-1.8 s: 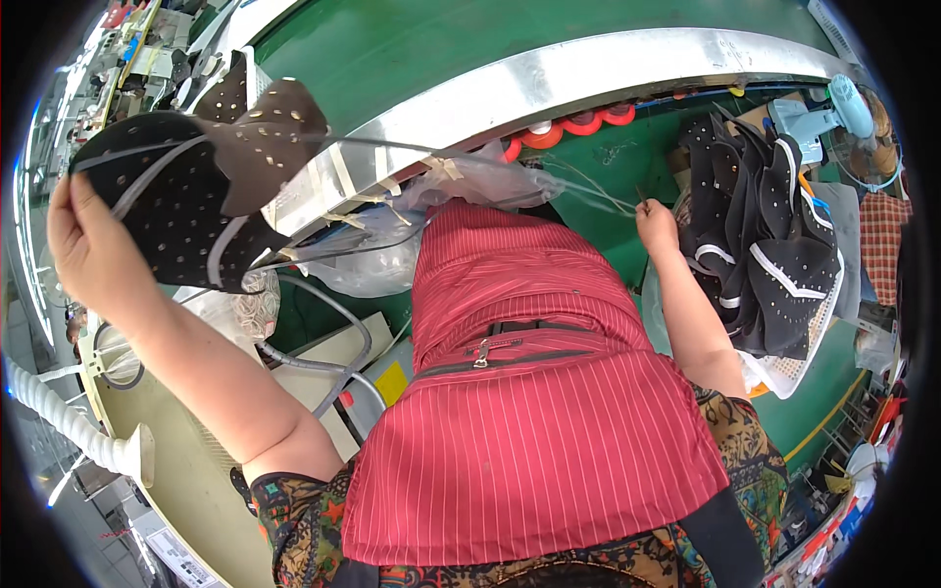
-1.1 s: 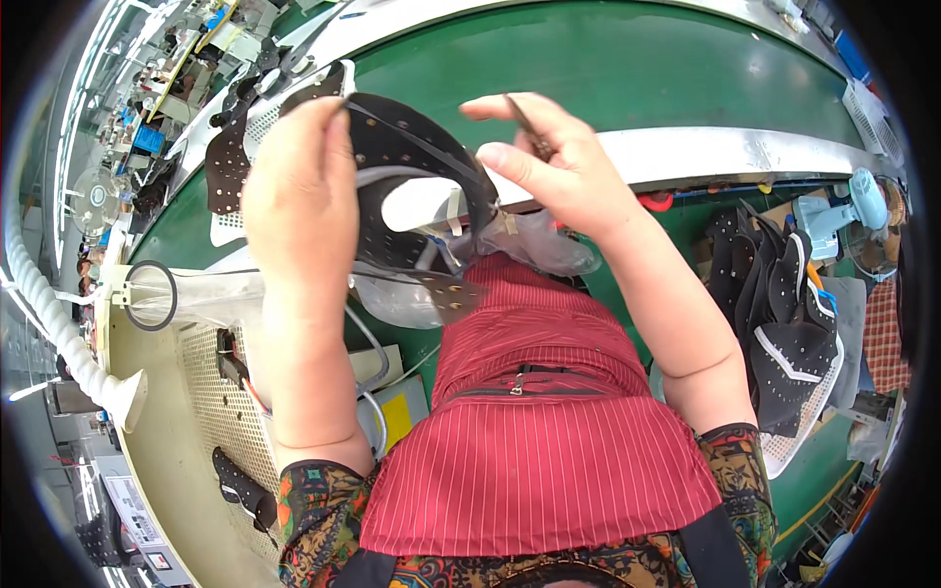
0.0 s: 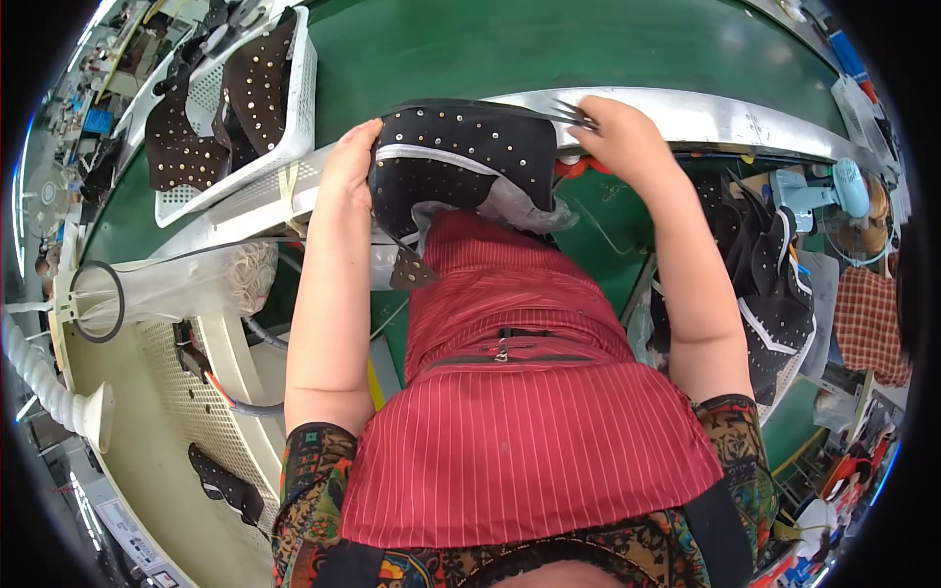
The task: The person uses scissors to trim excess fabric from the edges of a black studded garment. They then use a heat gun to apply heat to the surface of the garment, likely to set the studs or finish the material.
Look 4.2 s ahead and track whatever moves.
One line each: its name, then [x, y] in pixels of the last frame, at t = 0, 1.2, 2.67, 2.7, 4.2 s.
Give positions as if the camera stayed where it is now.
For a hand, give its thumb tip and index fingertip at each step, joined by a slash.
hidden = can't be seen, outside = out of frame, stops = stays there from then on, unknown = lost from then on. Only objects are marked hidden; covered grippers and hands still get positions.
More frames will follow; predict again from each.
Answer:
black studded shoe upper with grey stripes: [460, 159] [433, 158] [438, 153] [437, 153] [447, 162]
thread snips: [576, 118] [471, 76] [482, 95] [483, 93] [448, 110]
thin black tape strip: [478, 107] [453, 145] [469, 150] [461, 145] [460, 183]
left hand: [381, 119]/[389, 121] [381, 131]/[387, 130] [406, 131]/[413, 136] stops
right hand: [574, 130]/[585, 120] [442, 99]/[443, 102] [455, 115]/[455, 115] [453, 114]/[454, 113] [430, 125]/[440, 127]

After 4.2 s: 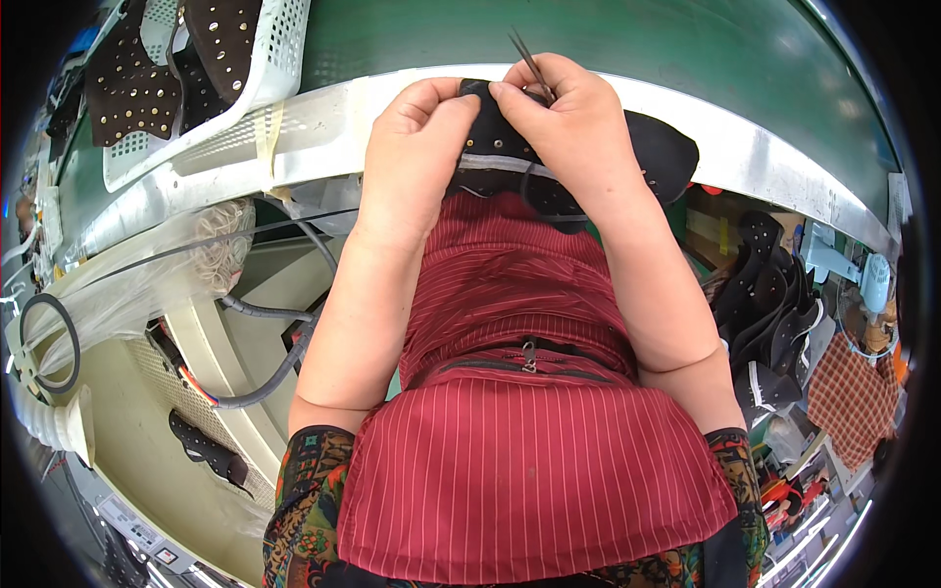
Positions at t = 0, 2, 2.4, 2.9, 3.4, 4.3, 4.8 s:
black studded shoe upper with grey stripes: [515, 147] [528, 154] [540, 153] [525, 159] [575, 153] [587, 155] [587, 159]
thread snips: [534, 71] [583, 93] [610, 95] [585, 94] [666, 144] [659, 109] [654, 104]
thin black tape strip: [528, 184] [593, 186] [601, 178] hidden hidden hidden hidden
left hand: [467, 93]/[477, 87] [479, 171]/[491, 145] [484, 172]/[509, 120] [538, 168]/[556, 118] [542, 173]/[561, 135] [575, 188]/[588, 123] [564, 179]/[609, 121]
right hand: [503, 87]/[512, 87] [561, 116]/[569, 115] [582, 113]/[592, 114] [582, 109]/[594, 115] [646, 150]/[649, 152] [642, 116]/[652, 120] [644, 115]/[655, 123]

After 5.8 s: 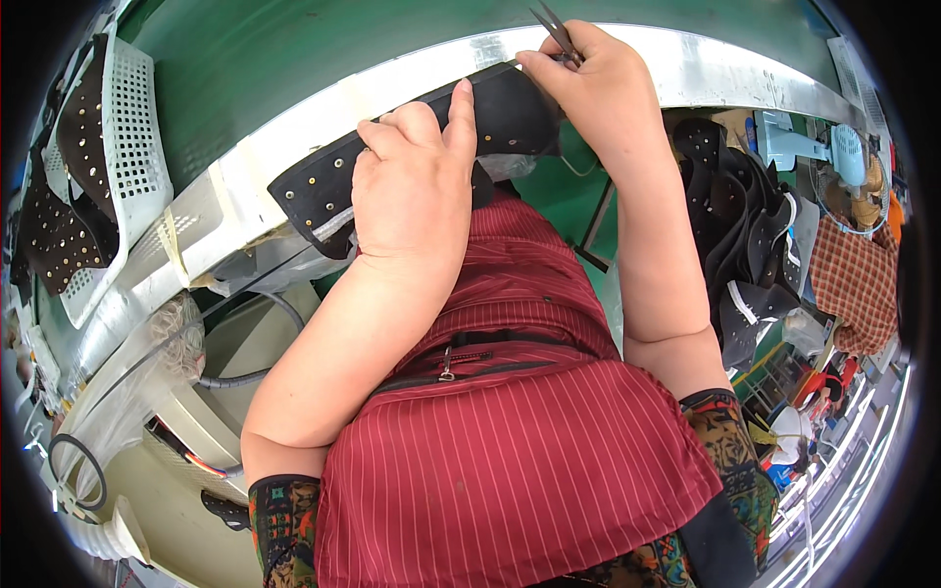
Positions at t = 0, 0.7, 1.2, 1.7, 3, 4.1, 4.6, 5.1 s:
black studded shoe upper with grey stripes: [478, 129] [482, 127] [458, 127] [461, 129] [470, 132] [513, 293] [499, 332] [814, 252]
thread snips: [560, 38] [545, 41] hidden hidden [560, 56] [667, 340] hidden hidden
left hand: [437, 168]/[458, 91] [474, 146]/[484, 56] [456, 101]/[419, 84] [456, 96]/[425, 86] [470, 102]/[442, 95] [393, 322]/[395, 307] [469, 377]/[455, 282] [407, 204]/[419, 175]
right hand: [527, 57]/[557, 59] [526, 61]/[549, 60] [629, 82]/[609, 72] [529, 90]/[560, 92] [541, 71]/[557, 66] [658, 385]/[678, 354] [628, 374]/[636, 355] [810, 357]/[801, 358]

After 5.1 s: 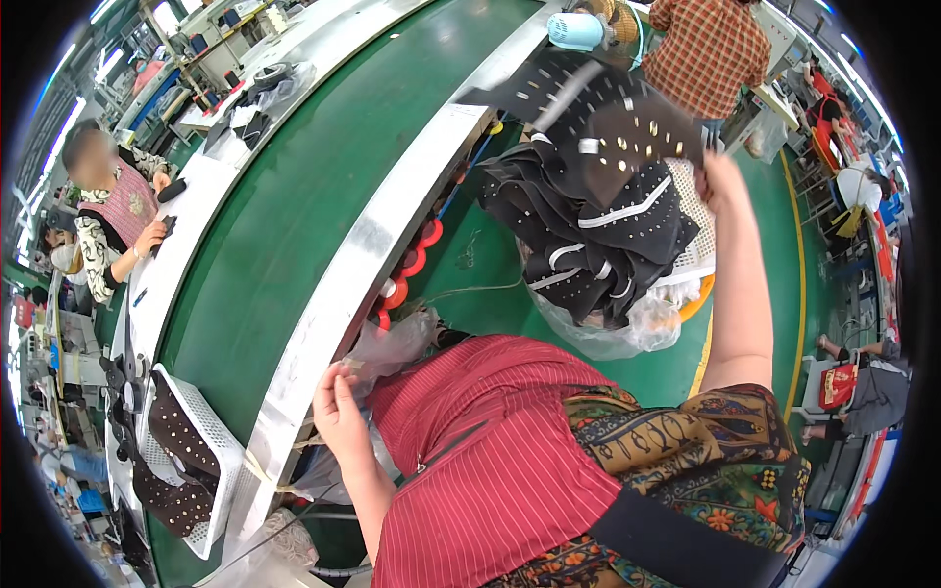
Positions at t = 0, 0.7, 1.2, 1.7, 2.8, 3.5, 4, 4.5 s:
black studded shoe upper with grey stripes: [595, 118] [602, 215] [584, 195] [584, 195] [584, 195] hidden hidden hidden
thread snips: hidden hidden hidden [328, 306] [309, 328] [315, 312] stops
left hand: [338, 379]/[336, 365] [398, 386]/[397, 376] [395, 433]/[391, 424] outside outside outside [317, 574]/[300, 578] [342, 586]/outside
right hand: [696, 144]/[695, 156] [640, 183]/[645, 183] [599, 203]/[604, 195] [342, 298]/[328, 293] [309, 327]/[297, 304] unknown

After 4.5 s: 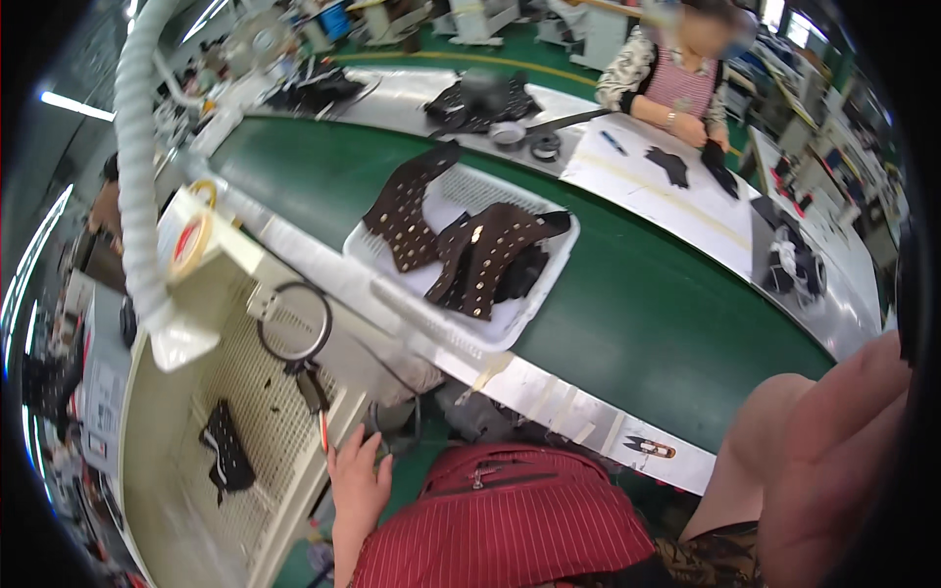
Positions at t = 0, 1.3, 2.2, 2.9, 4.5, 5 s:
brown studded shoe upper with black lining: [406, 210] [473, 257] [569, 195] [214, 410] [267, 436] [266, 437]
black studded shoe upper with grey stripes: [226, 448] [226, 448] [228, 455] [189, 516] [215, 525] [215, 525]
black spray gun with hose: [306, 382] [306, 382] [306, 382] hidden [313, 357] [248, 396]
left hand: [388, 461]/[376, 438] [325, 484]/[312, 468] [252, 472]/[254, 478] [177, 539]/[172, 544] [227, 421]/[230, 417] [228, 427]/[234, 417]
right hand: [812, 502]/[842, 489] [481, 210]/[493, 186] [680, 175]/[676, 142] [216, 434]/[200, 427] [316, 379]/[332, 378] [260, 416]/[265, 395]

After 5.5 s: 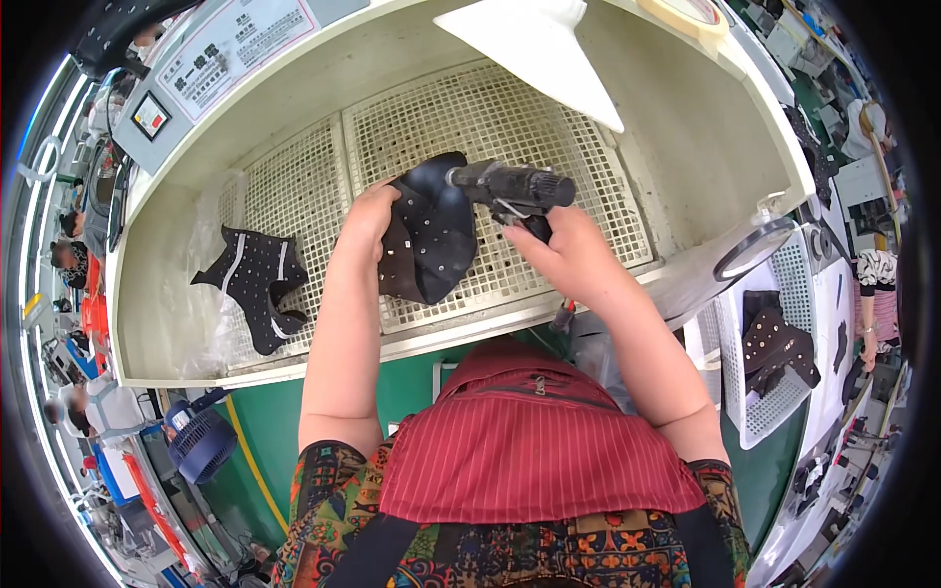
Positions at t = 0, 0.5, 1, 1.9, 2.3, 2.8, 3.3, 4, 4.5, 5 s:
brown studded shoe upper with black lining: [428, 231] [428, 230] [431, 232] [410, 330] [786, 335] [780, 268] stops
brown studded shoe upper with zipper: [776, 348] [776, 348] [776, 348] [776, 348] [776, 348] [776, 348] [756, 334] [821, 455] [750, 481] [502, 360]
black spray gun with hose: [515, 193] [530, 228] [546, 238] [612, 225] stops
left hand: [399, 191]/[412, 180] [398, 194]/[408, 181] [406, 194]/[409, 177] [262, 315]/[256, 258] [830, 328]/[839, 305] [793, 250]/[777, 200] [554, 363]/[553, 349] [725, 408]/[743, 349] [731, 444]/[740, 434] [416, 385]/[407, 361]
right hand: [514, 237]/[525, 206] [539, 258]/[551, 224] [551, 269]/[564, 233] [601, 303]/[599, 273] [678, 416]/[677, 395] [711, 453]/[712, 435] [800, 342]/[815, 339] [799, 497]/[814, 489] [751, 532]/[765, 527] [637, 438]/[638, 417]

